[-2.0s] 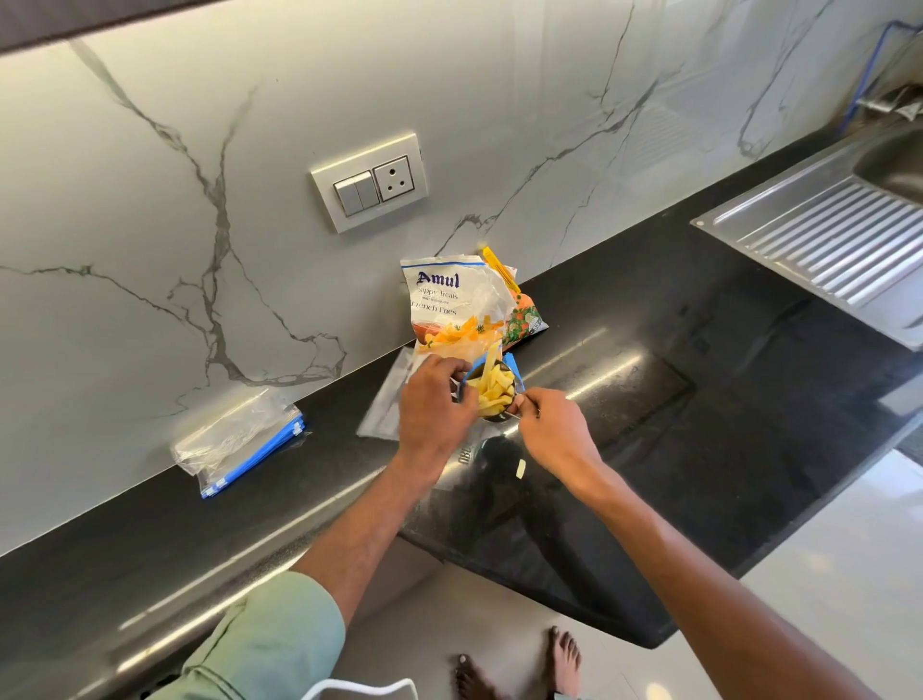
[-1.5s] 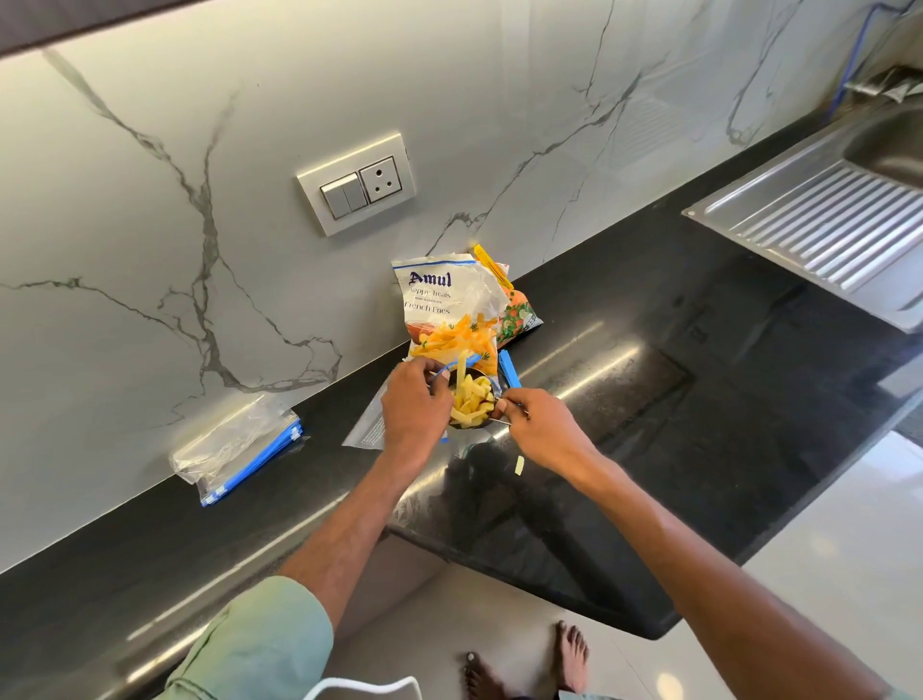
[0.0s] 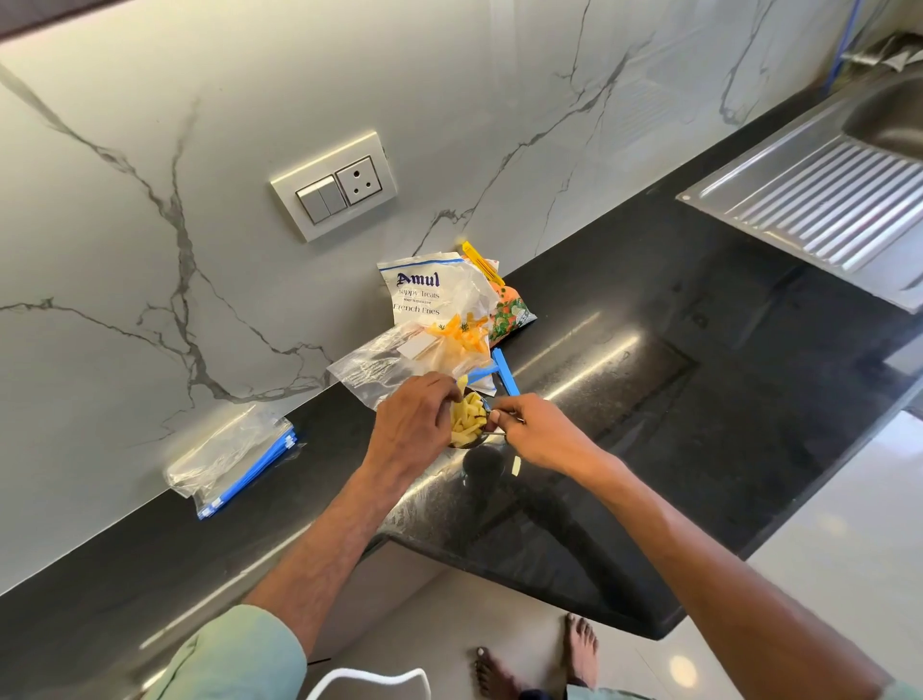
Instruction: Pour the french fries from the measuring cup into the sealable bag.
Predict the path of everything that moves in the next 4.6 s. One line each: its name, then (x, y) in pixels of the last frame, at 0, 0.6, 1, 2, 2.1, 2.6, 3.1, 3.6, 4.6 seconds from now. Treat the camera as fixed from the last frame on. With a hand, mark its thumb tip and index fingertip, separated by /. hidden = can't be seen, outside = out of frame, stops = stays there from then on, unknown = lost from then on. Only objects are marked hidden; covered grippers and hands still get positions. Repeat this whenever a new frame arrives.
steel measuring cup: (466, 420) (451, 425) (471, 398) (459, 367) (464, 365) (474, 377) (478, 384) (479, 393) (487, 424)
clear zip bag with blue seal: (397, 361) (418, 360) (412, 378) (471, 454) (474, 449) (461, 442) (416, 417) (444, 418) (445, 431)
portion of french fries: (466, 417) (450, 422) (469, 394) (456, 366) (463, 364) (472, 374) (475, 381) (477, 389) (484, 420)
left hand: (446, 400)/(454, 398) (407, 388)/(406, 381) (409, 398)/(408, 388) (481, 412)/(458, 395) (485, 412)/(461, 394) (472, 403)/(445, 372) (458, 399)/(444, 355) (439, 369)/(443, 355) (448, 422)/(449, 374)
right hand: (495, 413)/(486, 427) (492, 423)/(480, 433) (513, 401)/(496, 412) (500, 385)/(486, 385) (505, 385)/(489, 388) (514, 393)/(499, 395) (516, 400)/(504, 399) (515, 404)/(501, 406) (481, 407)/(502, 398)

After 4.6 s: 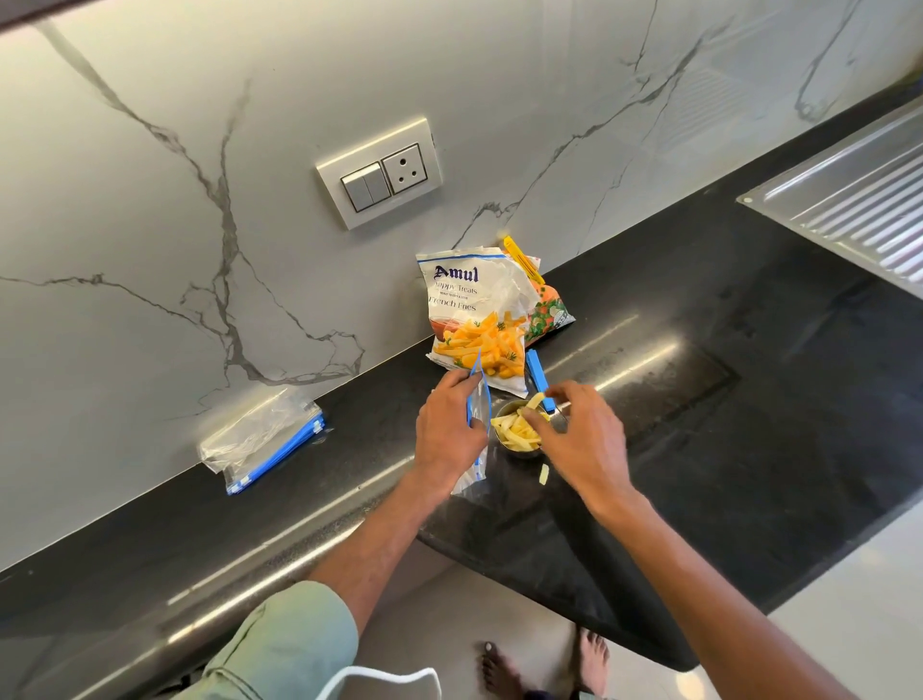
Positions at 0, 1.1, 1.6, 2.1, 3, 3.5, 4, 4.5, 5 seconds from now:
steel measuring cup: (519, 430) (514, 450) (514, 450) (514, 450) (521, 428) (503, 381) (512, 397) (510, 401) (502, 400)
clear zip bag with blue seal: (475, 433) (413, 377) (418, 435) (442, 415) (435, 439) (465, 450) (473, 457) (457, 445) (461, 428)
portion of french fries: (518, 427) (509, 449) (509, 449) (509, 449) (522, 423) (504, 377) (512, 395) (511, 397) (504, 398)
left hand: (478, 424)/(482, 374) (414, 432)/(409, 400) (402, 438)/(396, 403) (430, 403)/(425, 369) (444, 425)/(444, 391) (486, 430)/(484, 403) (493, 438)/(493, 398) (474, 402)/(469, 379) (465, 389)/(456, 370)
right hand: (514, 413)/(536, 404) (408, 438)/(414, 415) (420, 425)/(406, 412) (460, 410)/(450, 403) (551, 422)/(557, 445) (553, 388)/(538, 410) (555, 407)/(543, 427) (551, 409)/(540, 424) (545, 414)/(524, 409)

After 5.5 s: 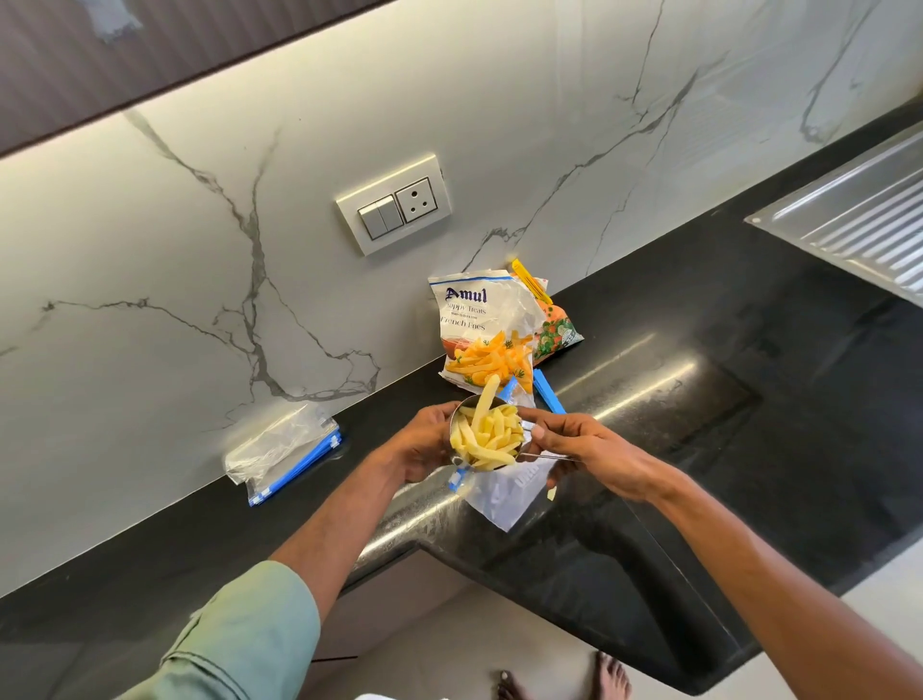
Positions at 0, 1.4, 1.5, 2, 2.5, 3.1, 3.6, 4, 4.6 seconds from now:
steel measuring cup: (486, 434) (482, 439) (482, 438) (479, 436) (475, 436) (490, 416) (493, 403) (482, 368) (460, 365)
clear zip bag with blue seal: (508, 488) (474, 482) (472, 482) (477, 479) (464, 483) (466, 456) (477, 427) (475, 385) (458, 391)
portion of french fries: (486, 433) (483, 433) (483, 433) (479, 436) (475, 434) (490, 415) (490, 405) (479, 379) (464, 396)
left hand: (479, 429)/(487, 424) (458, 422)/(459, 412) (458, 420)/(460, 410) (464, 413)/(478, 414) (467, 400)/(486, 414) (454, 396)/(457, 408) (483, 362)/(475, 379) (458, 350)/(460, 373) (427, 376)/(436, 395)
right hand: (533, 432)/(510, 413) (519, 418)/(518, 445) (517, 426)/(512, 449) (515, 439)/(493, 444) (514, 437)/(489, 440) (522, 421)/(518, 440) (505, 413)/(511, 413) (513, 382)/(513, 377) (504, 378)/(473, 352)

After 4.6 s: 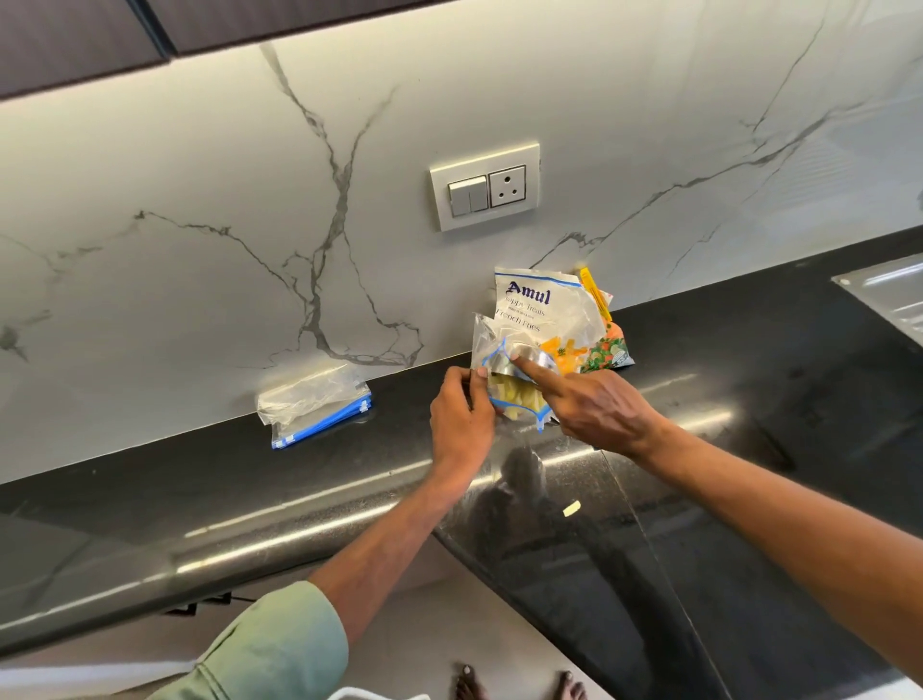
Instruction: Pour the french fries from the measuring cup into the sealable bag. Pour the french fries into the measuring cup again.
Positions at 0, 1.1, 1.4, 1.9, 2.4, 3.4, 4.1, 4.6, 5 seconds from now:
steel measuring cup: (521, 362) (483, 359) (502, 342) (538, 353) (510, 465) stops
clear zip bag with blue seal: (511, 387) (475, 412) (473, 413) (464, 414) (420, 393) (418, 382) stops
Amul french fries packet: (545, 325) (545, 325) (545, 325) (545, 325) (545, 325) (516, 360) (530, 376) (588, 353) (586, 393)
blue bag clip: (597, 414) (597, 414) (597, 414) (597, 414) (597, 414) (597, 414) (586, 389) hidden hidden
portion of french fries: (515, 394) (477, 425) (473, 435) (465, 438) (431, 414) (435, 421) stops
left hand: (484, 365)/(486, 386) (459, 381)/(453, 382) (459, 381)/(457, 378) (429, 370)/(426, 369) (408, 355)/(372, 351) (538, 352)/(498, 340) (511, 313)/(514, 341) (557, 315)/(580, 338) (529, 359)/(540, 363)
right hand: (559, 385)/(533, 352) (525, 385)/(501, 363) (544, 371)/(528, 357) (573, 377)/(578, 368) (543, 474)/(545, 477) (516, 391)/(524, 384) (590, 389)/(586, 397) (584, 426)/(557, 409) (587, 454)/(596, 416)

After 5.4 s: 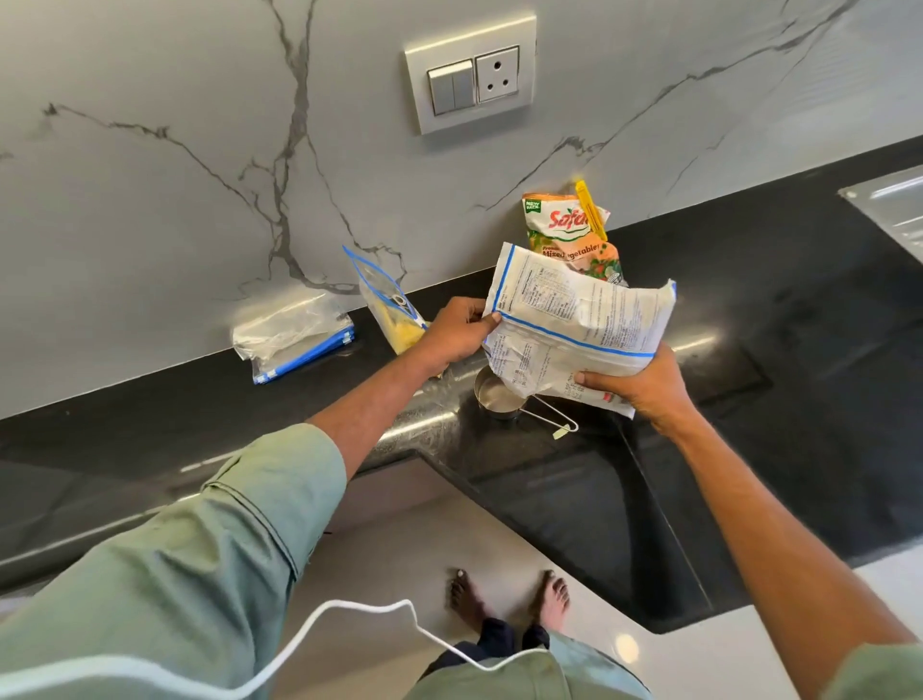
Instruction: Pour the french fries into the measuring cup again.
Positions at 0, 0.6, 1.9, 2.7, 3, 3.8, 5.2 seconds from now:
clear zip bag with blue seal: (389, 306) (389, 306) (389, 306) (389, 306) (389, 306) (389, 306) (453, 305)
Amul french fries packet: (577, 326) (548, 323) (539, 315) (573, 307) (597, 314) (550, 256) (525, 250)
portion of french fries: (405, 335) (405, 335) (405, 335) (405, 335) (405, 335) (405, 335) (443, 323)
left hand: (502, 313)/(506, 312) (483, 344)/(479, 326) (472, 340)/(473, 320) (497, 307)/(501, 297) (535, 289)/(525, 284) (536, 213)/(525, 196) (484, 287)/(460, 259)
right hand: (583, 376)/(604, 330) (566, 364)/(596, 311) (562, 350)/(599, 287) (589, 338)/(616, 301) (612, 344)/(619, 318) (597, 287)/(577, 313) (568, 435)/(557, 421)

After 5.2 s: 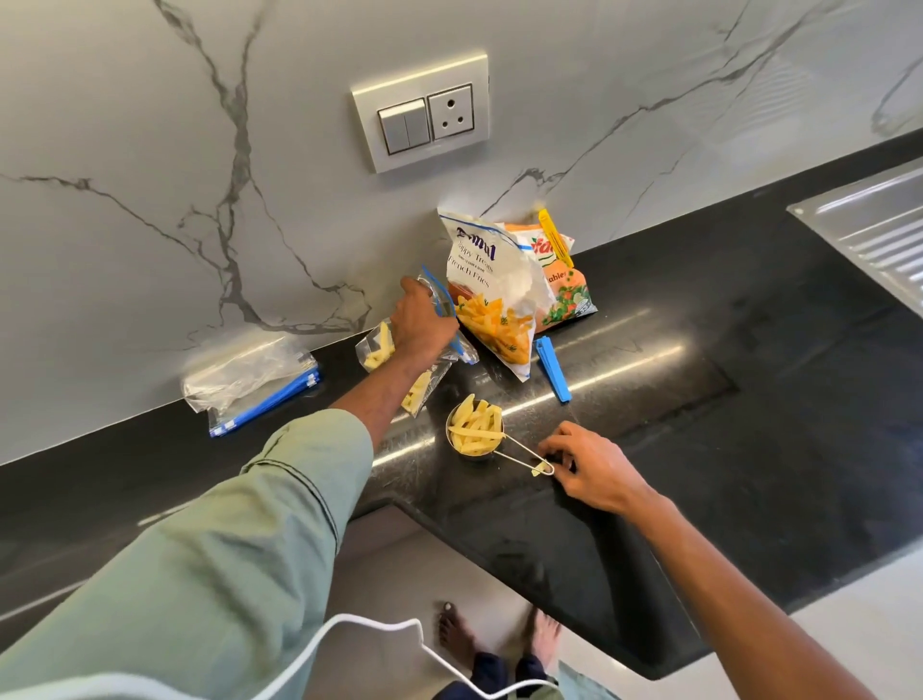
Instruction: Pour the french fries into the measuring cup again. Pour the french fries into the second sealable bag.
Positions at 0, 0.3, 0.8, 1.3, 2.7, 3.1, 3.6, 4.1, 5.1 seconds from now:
steel measuring cup: (475, 430) (475, 430) (475, 430) (475, 430) (462, 325) (477, 353) (475, 371) (466, 367) (464, 372)
clear zip bag with blue seal: (418, 361) (409, 359) (395, 369) (406, 383) (447, 424) (441, 423) (446, 433) (439, 441) (438, 443)
portion of french fries: (408, 382) (401, 388) (384, 407) (390, 428) (432, 479) (426, 484) (436, 504) (439, 504) (444, 489)
portion of french fries: (475, 426) (475, 426) (475, 426) (475, 426) (464, 323) (478, 350) (468, 372) (464, 359) (460, 362)
left hand: (453, 323)/(425, 295) (427, 314)/(405, 302) (397, 330)/(383, 324) (404, 336)/(390, 330) (454, 368)/(450, 359) (442, 361)/(441, 355) (457, 361)/(452, 350) (463, 387)/(459, 378) (457, 400)/(453, 400)
right hand: (548, 472)/(536, 457) (530, 486)/(538, 478) (544, 481)/(543, 477) (480, 413)/(474, 404) (509, 348)/(491, 374) (514, 371)/(505, 400) (486, 380)/(500, 384) (496, 368)/(495, 388) (539, 344)/(503, 388)

